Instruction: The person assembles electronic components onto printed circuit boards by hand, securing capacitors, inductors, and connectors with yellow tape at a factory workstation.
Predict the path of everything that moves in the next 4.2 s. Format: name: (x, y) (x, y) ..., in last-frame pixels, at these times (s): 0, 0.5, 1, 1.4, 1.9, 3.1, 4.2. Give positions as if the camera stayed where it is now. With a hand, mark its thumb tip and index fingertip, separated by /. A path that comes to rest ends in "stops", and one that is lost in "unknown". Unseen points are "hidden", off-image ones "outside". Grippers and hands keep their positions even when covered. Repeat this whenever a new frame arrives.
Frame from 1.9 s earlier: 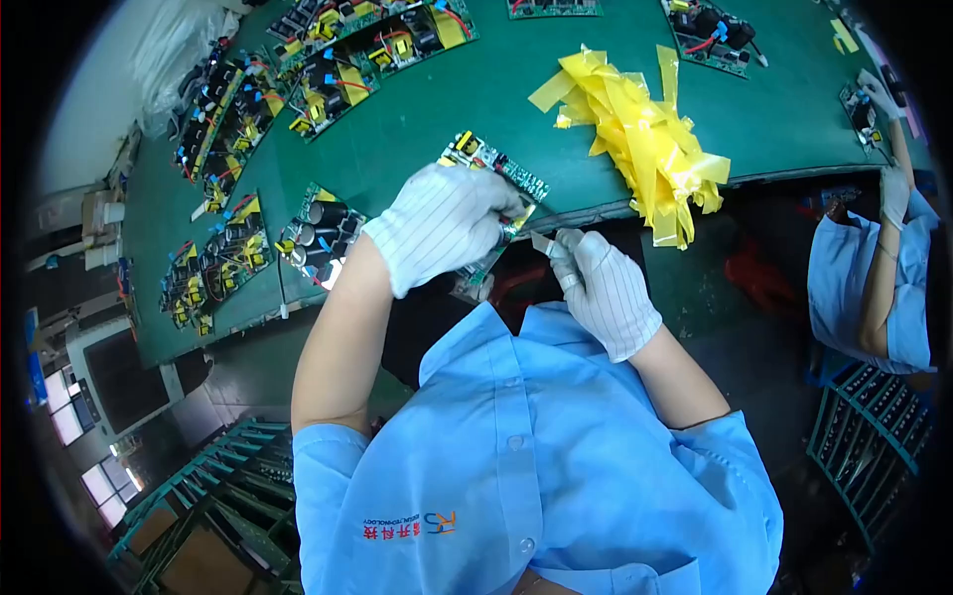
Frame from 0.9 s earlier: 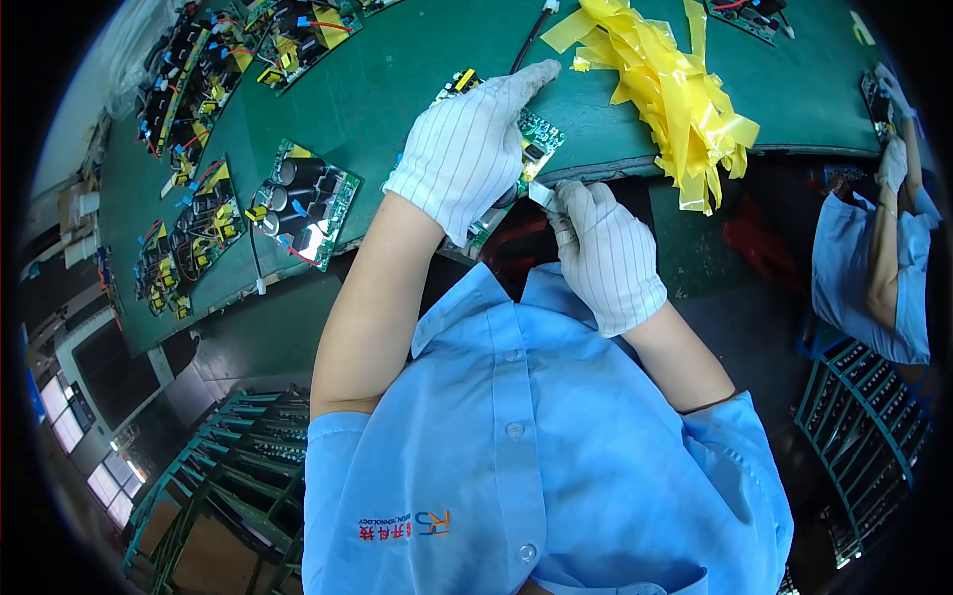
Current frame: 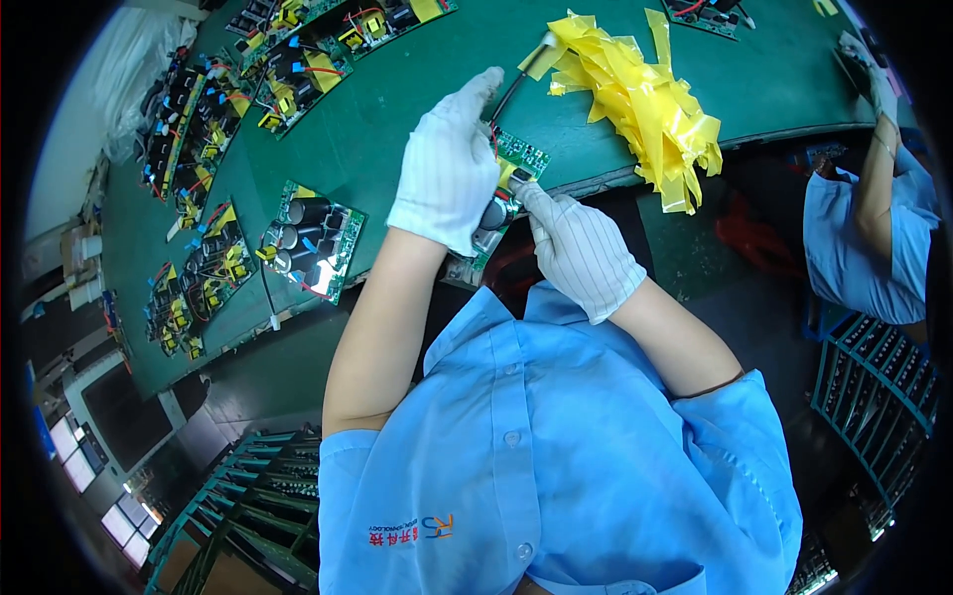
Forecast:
green circuit board with capacitors and cable: (491, 196) (491, 187) (493, 178) (496, 181) (486, 187) (454, 202) (444, 233)
small metal blade: (517, 186) hidden hidden hidden hidden hidden (469, 227)
strip of yellow tape: (508, 174) (511, 171) (515, 167) (518, 163) (632, 161) (721, 188) hidden
left hand: (461, 125)/(489, 74) (466, 127)/(479, 57) (460, 112)/(424, 59) (474, 116)/(431, 62) (263, 208)/(303, 83) (380, 177)/(402, 165) (368, 208)/(438, 176)
right hand: (537, 221)/(520, 183) (532, 213)/(515, 175) (524, 202)/(499, 157) (540, 212)/(509, 180) (680, 213)/(639, 164) (685, 225)/(691, 170) (493, 243)/(484, 219)

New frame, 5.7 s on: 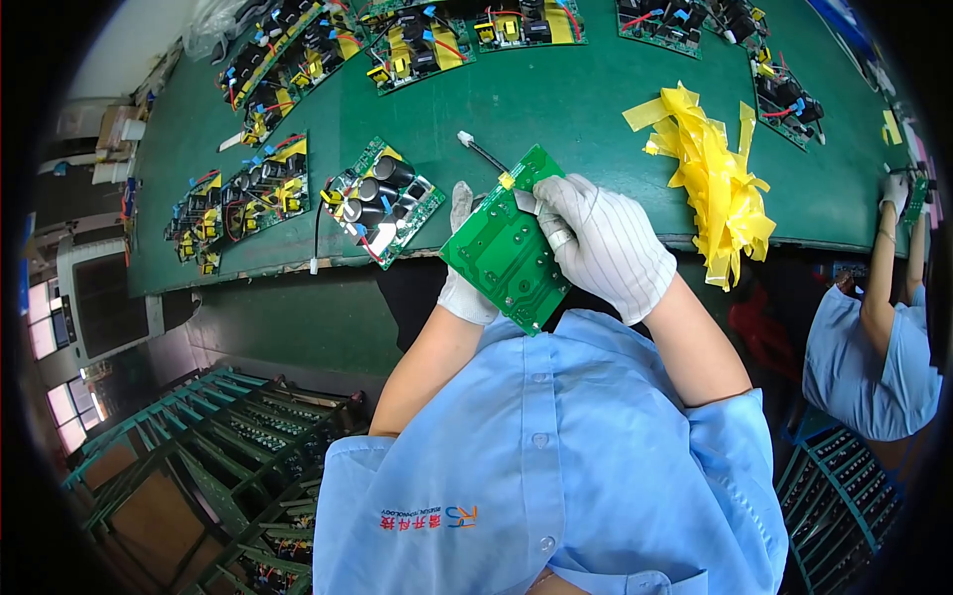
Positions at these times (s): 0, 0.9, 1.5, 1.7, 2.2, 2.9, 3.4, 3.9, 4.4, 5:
green circuit board with capacitors and cable: (511, 242) (512, 243) (523, 238) (530, 226) (860, 233) (825, 211) stops
green circuit board with capacitors and cable: (381, 201) (381, 201) (381, 201) (381, 201) (381, 201) (381, 201) (381, 201) (396, 189) (491, 214) (498, 226)
small metal blade: (526, 201) hidden hidden hidden hidden (656, 308) (626, 305) (591, 303) (577, 266) (532, 253)
left hand: (456, 188)/(526, 185) (444, 195)/(524, 183) (450, 193)/(523, 188) (440, 184)/(528, 171) (858, 279)/(859, 233) (867, 153)/(838, 115) (343, 188)/(330, 196) (402, 178)/(384, 176) (476, 247)/(490, 235) (506, 174)/(499, 152)
right hand: (545, 214)/(540, 200) (603, 202)/(596, 160) (626, 212)/(629, 181) (629, 254)/(636, 214) (626, 304)/(632, 269) (659, 329)/(663, 297) (616, 327)/(616, 296) (596, 323)/(600, 297) (587, 287)/(587, 263) (549, 272)/(546, 251)

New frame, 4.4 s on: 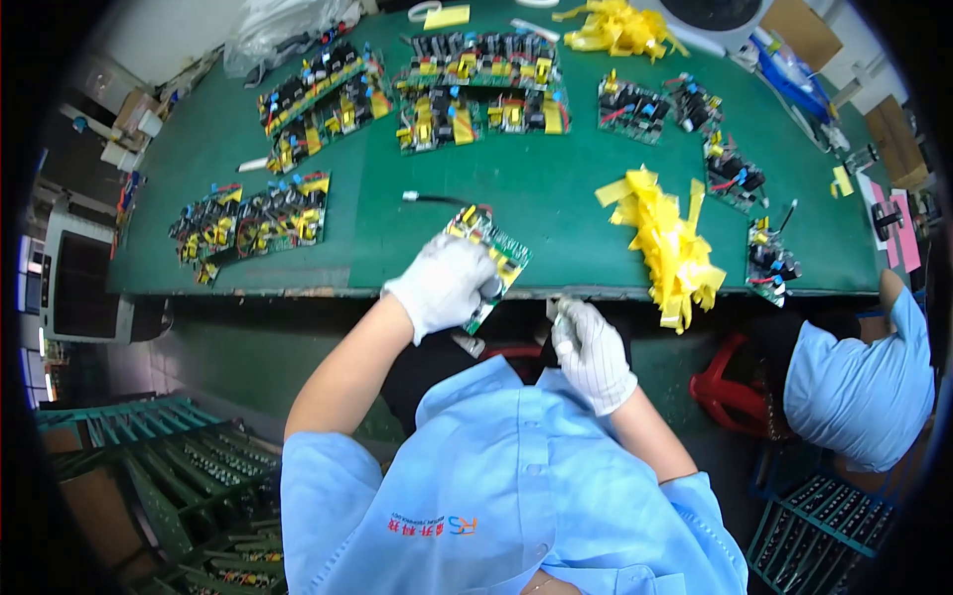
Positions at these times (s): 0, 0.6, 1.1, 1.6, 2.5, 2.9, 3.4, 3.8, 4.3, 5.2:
green circuit board with capacitors and cable: (485, 260) (489, 274) (490, 276) (488, 279) (489, 279) (490, 279) (490, 273) stops
small metal blade: (552, 309) (514, 302) (513, 301) (488, 335) (491, 331) (485, 323) hidden hidden hidden (513, 299)
left hand: (468, 291)/(480, 283) (498, 233)/(493, 215) (498, 232)/(493, 215) (500, 228)/(495, 214) (501, 228)/(495, 214) (500, 228)/(495, 216) (495, 226)/(496, 218) (492, 230)/(491, 218) (496, 230)/(495, 219) (484, 227)/(489, 216)
right hand: (561, 327)/(561, 306) (527, 318)/(525, 300) (525, 320)/(523, 299) (501, 348)/(499, 334) (504, 343)/(500, 323) (510, 353)/(491, 328) (561, 306)/(552, 279) (614, 260)/(625, 232) (620, 237)/(623, 226) (524, 316)/(525, 306)

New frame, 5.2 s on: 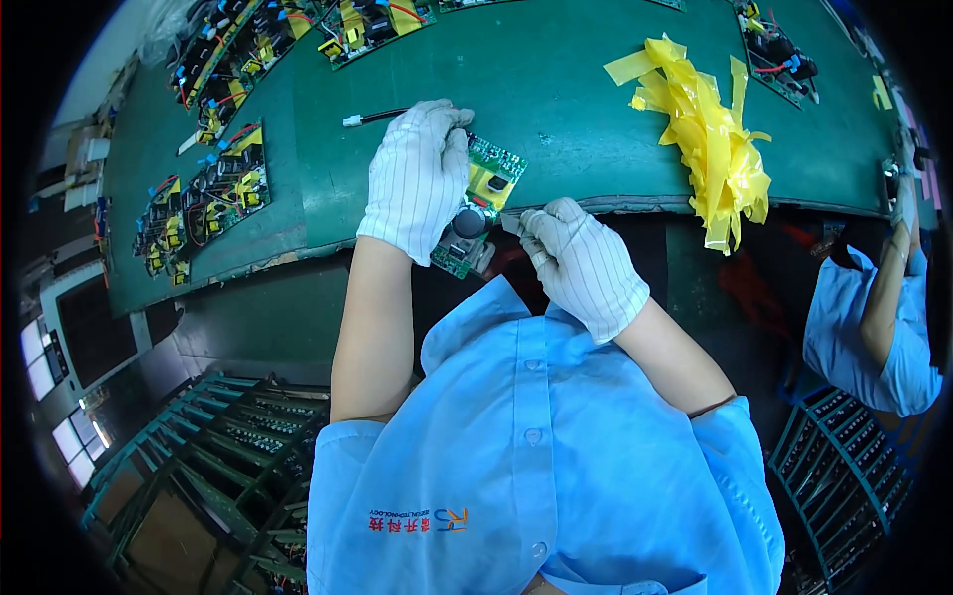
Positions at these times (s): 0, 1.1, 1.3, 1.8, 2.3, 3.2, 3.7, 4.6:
green circuit board with capacitors and cable: (474, 193) (474, 194) (472, 194) (473, 190) (467, 186) (460, 180) (454, 187) (453, 186)
small metal blade: (511, 222) (511, 214) (506, 197) hidden hidden hidden hidden hidden
strip of yellow tape: (490, 187) (490, 187) (490, 187) (486, 181) (477, 179) (549, 168) (792, 141) (769, 193)
left hand: (456, 135)/(461, 118) (459, 132)/(463, 116) (461, 135)/(468, 119) (443, 134)/(453, 90) (434, 131)/(422, 88) (401, 128)/(381, 99) (395, 132)/(377, 106) (400, 130)/(392, 109)
right hand: (528, 242)/(528, 229) (527, 236)/(522, 208) (535, 236)/(513, 190) (525, 225)/(506, 189) (510, 220)/(492, 187) (614, 237)/(588, 197) (799, 163)/(797, 127) (756, 242)/(753, 212)

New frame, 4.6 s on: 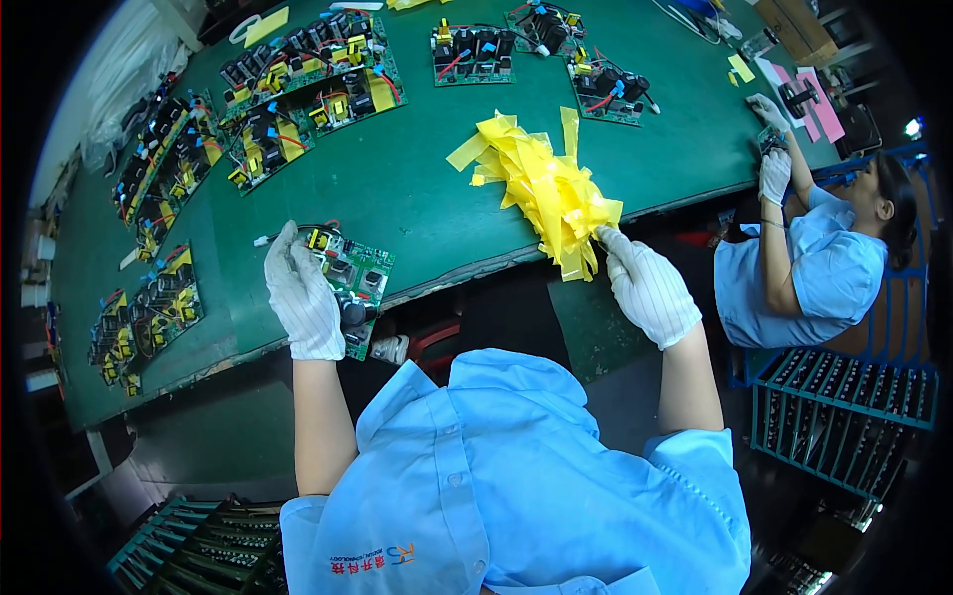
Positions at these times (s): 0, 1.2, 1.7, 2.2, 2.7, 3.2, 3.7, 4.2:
green circuit board with capacitors and cable: (345, 286) (305, 291) (337, 348) (346, 345) (354, 353) (381, 364) (372, 382) (374, 379)
small metal blade: hidden (460, 308) (363, 340) (362, 338) (369, 337) (376, 336) stops
left hand: (297, 245)/(289, 227) (234, 281)/(279, 240) (257, 348)/(322, 284) (283, 357)/(340, 302) (273, 347)/(341, 299) (299, 333)/(367, 298) (302, 335)/(369, 307) (305, 339)/(372, 313)
right hand: (615, 259)/(605, 235) (471, 330)/(468, 304) (389, 355)/(372, 327) (387, 351)/(366, 319) (413, 329)/(377, 299) (408, 329)/(366, 289) (412, 345)/(380, 296) (407, 340)/(381, 293)

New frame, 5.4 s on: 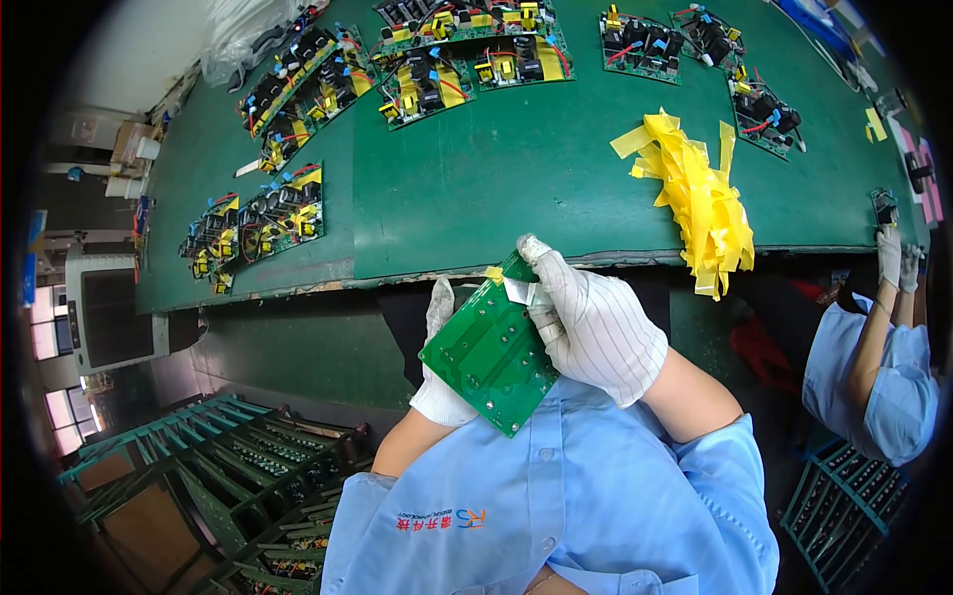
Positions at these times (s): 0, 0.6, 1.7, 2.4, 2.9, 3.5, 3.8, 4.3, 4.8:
green circuit board with capacitors and cable: (494, 345) (502, 346) (420, 239) (623, 156) (854, 202) (825, 187) stops
left hand: (427, 281)/(509, 269) (436, 277)/(514, 275) (334, 249)/(379, 212) (588, 146)/(576, 101) (854, 215)/(858, 196) (843, 198)/(839, 166) (738, 52)/(722, 22) outside (485, 11)/outside
right hand: (545, 308)/(528, 235) (553, 316)/(512, 267) (644, 207)/(649, 175) (589, 267)/(600, 228) (527, 291)/(522, 265) (543, 282)/(535, 256) (580, 268)/(581, 227) (599, 266)/(598, 227) (607, 258)/(609, 223)

